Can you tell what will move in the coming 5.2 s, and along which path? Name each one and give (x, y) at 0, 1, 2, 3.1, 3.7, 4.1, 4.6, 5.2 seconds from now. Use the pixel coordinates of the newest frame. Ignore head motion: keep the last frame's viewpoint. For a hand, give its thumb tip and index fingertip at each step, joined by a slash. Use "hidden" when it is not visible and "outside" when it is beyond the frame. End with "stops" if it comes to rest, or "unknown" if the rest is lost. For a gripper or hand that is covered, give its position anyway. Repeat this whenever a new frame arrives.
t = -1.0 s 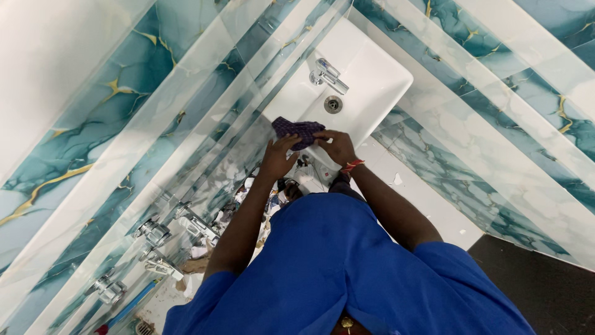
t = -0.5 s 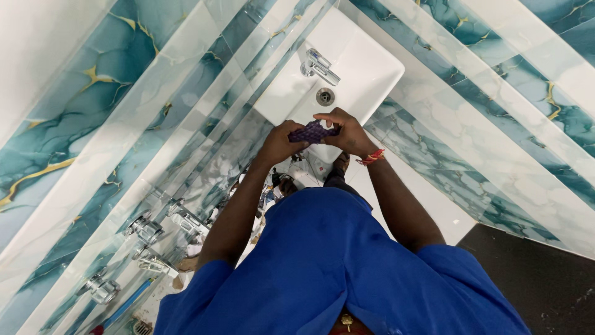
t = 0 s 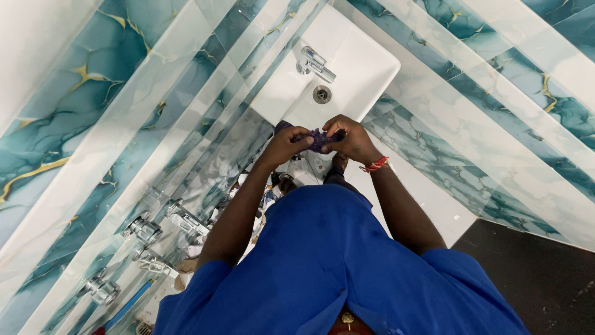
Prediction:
purple checkered cloth: (317, 140) (320, 124) (349, 107) (381, 101) (379, 105) (364, 89) (380, 84) (375, 79)
left hand: (313, 141)/(313, 136) (276, 106)/(270, 95) (339, 128)/(340, 118) (385, 126)/(373, 118) (388, 126)/(361, 119) (366, 103)/(339, 97) (381, 102)/(357, 106) (376, 94)/(352, 87)
right hand: (325, 148)/(330, 138) (377, 129)/(377, 120) (383, 110)/(378, 104) (391, 113)/(383, 107) (383, 116)/(375, 108) (368, 109)/(353, 90) (406, 96)/(391, 89) (403, 114)/(376, 92)

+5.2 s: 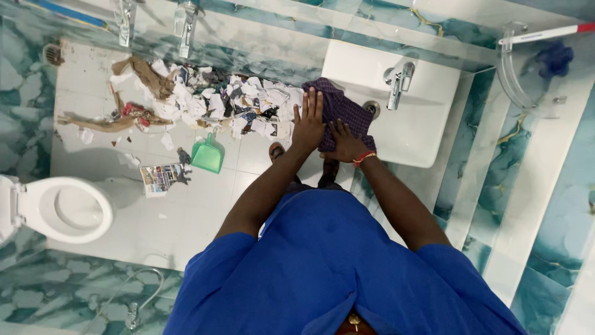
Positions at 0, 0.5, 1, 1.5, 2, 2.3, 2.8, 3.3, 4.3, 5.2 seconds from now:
purple checkered cloth: (338, 114) (331, 115) (351, 124) (371, 123) (361, 133) (367, 128) (397, 126) (412, 130) (461, 73) (447, 78)
left hand: (325, 123)/(319, 96) (331, 142)/(328, 125) (350, 143)/(351, 131) (376, 138)/(371, 126) (346, 142)/(346, 132) (348, 138)/(352, 127) (385, 144)/(387, 131) (396, 148)/(403, 132) (439, 100)/(453, 72) (426, 103)/(441, 84)
right hand: (320, 157)/(331, 123) (336, 138)/(340, 130) (364, 140)/(367, 137) (380, 137)/(384, 129) (356, 146)/(358, 139) (364, 139)/(367, 133) (400, 140)/(403, 135) (407, 144)/(415, 133) (465, 107)/(472, 76) (453, 108)/(458, 84)

